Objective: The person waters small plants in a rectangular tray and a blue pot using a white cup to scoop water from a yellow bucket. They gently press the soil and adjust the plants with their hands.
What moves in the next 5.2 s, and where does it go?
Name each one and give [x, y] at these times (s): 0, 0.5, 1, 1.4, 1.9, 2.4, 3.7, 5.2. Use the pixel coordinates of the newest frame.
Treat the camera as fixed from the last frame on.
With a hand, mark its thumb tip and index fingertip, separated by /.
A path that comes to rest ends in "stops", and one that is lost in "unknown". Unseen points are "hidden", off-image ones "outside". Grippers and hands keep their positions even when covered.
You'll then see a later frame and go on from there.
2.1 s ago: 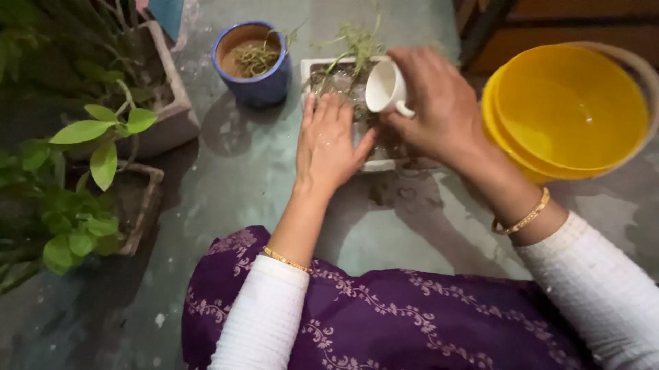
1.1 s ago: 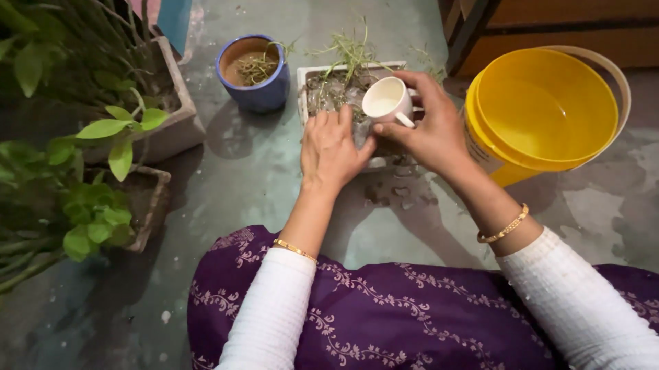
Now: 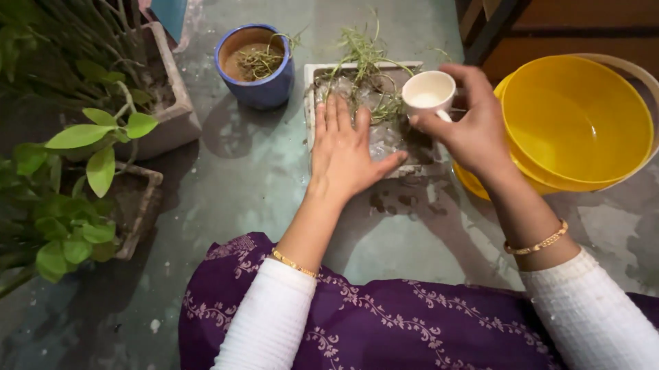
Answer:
small white cup: [428, 95] [461, 97] [460, 95] [449, 111] [434, 134] [434, 134] [434, 134] hidden
left hand: [402, 156]/[360, 105] [388, 149]/[367, 112] [371, 137]/[365, 120] [354, 125]/[353, 113] [320, 105]/[314, 93] [294, 94]/[296, 94] [319, 115]/[317, 113] [348, 178]/[338, 140]
right hand: [414, 119]/[441, 73] [444, 118]/[487, 66] [443, 108]/[478, 77] [441, 121]/[442, 116] [443, 107]/[439, 92] [333, 162]/[317, 149] [346, 160]/[331, 147] [385, 166]/[375, 146]

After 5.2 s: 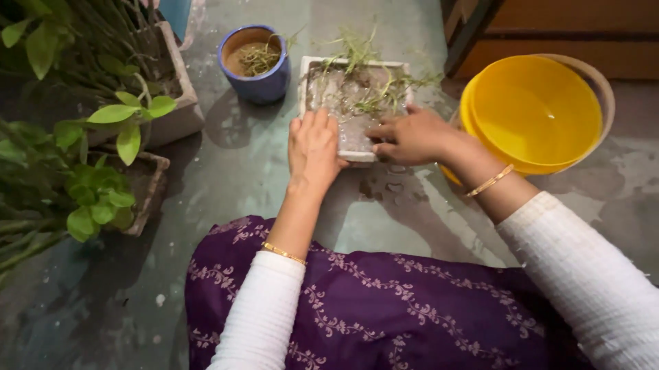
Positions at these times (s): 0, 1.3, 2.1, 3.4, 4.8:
left hand: [342, 162]/[333, 126] [362, 169]/[355, 123] [364, 164]/[355, 131] [366, 162]/[352, 134] [364, 163]/[355, 126]
right hand: [377, 151]/[367, 134] [394, 117]/[377, 99] [366, 100]/[358, 93] [352, 104]/[343, 98] [349, 73]/[330, 67]

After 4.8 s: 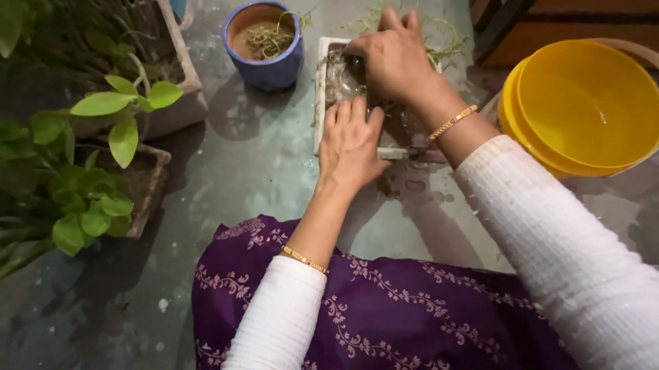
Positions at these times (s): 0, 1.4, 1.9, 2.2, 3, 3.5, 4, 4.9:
left hand: [386, 160]/[378, 118] [385, 159]/[378, 118] [389, 160]/[380, 112] [392, 162]/[379, 120] [400, 154]/[364, 101] [386, 146]/[369, 130] [387, 136]/[358, 119] [359, 131]/[360, 118]
right hand: [370, 58]/[350, 51] [395, 82]/[376, 59] [372, 79]/[355, 73] [368, 69]/[356, 70] [359, 90]/[339, 91] [392, 99]/[370, 87] [435, 121]/[430, 115] [455, 127]/[446, 138]

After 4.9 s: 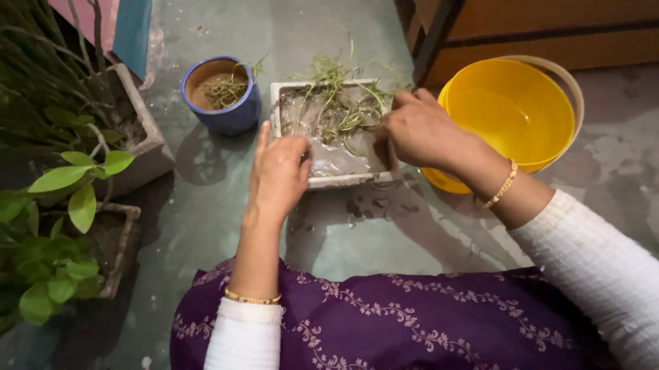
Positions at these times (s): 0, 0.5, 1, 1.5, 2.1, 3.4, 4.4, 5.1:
left hand: [307, 163]/[305, 151] [301, 160]/[300, 156] [304, 161]/[307, 153] [303, 156]/[308, 154] [307, 165]/[306, 163] [309, 159]/[303, 154] [305, 143]/[303, 140] [292, 154]/[294, 134]
right hand: [393, 146]/[387, 158] [388, 157]/[375, 153] [364, 166]/[347, 158] [358, 163]/[339, 154] [335, 156]/[336, 156] [315, 133]/[313, 126] [321, 95]/[312, 91] [293, 111]/[285, 77]

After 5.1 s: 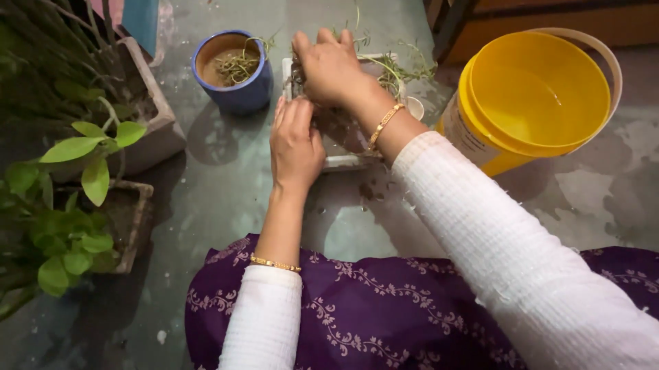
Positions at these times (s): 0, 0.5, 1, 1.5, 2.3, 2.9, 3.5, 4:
left hand: [309, 127]/[311, 107] [310, 126]/[309, 117] [310, 125]/[311, 120] [294, 124]/[297, 111] [293, 116]/[297, 110] [290, 122]/[298, 108] [288, 127]/[292, 113] [288, 123]/[288, 114]
right hand: [310, 85]/[301, 48] [322, 74]/[312, 51] [318, 71]/[322, 64] [334, 133]/[306, 95] [315, 130]/[310, 98] [324, 137]/[312, 110] [317, 140]/[315, 124] [319, 140]/[308, 116]

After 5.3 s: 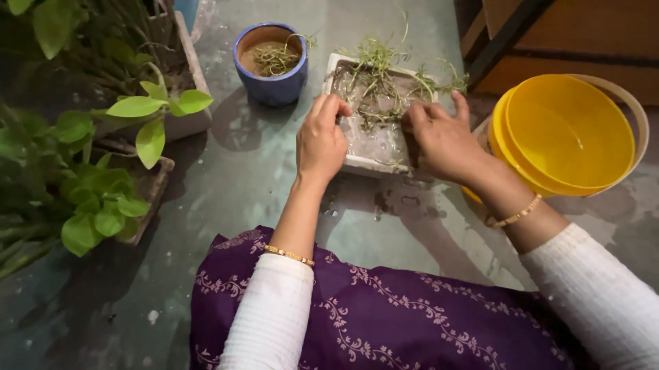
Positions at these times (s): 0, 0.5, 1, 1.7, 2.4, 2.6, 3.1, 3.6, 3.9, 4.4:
left hand: [330, 124]/[342, 112] [331, 126]/[344, 112] [331, 123]/[343, 111] [331, 122]/[341, 109] [326, 122]/[338, 103] [327, 123]/[339, 104] [321, 125]/[330, 102] [357, 125]/[362, 95] [359, 127]/[359, 105] [360, 138]/[364, 121]
right hand: [426, 153]/[412, 116] [417, 143]/[403, 119] [393, 141]/[384, 122] [388, 164]/[373, 136] [372, 151]/[359, 121] [381, 157]/[361, 128] [358, 137]/[354, 124] [409, 118]/[397, 85] [389, 112]/[376, 87] [406, 109]/[394, 74]

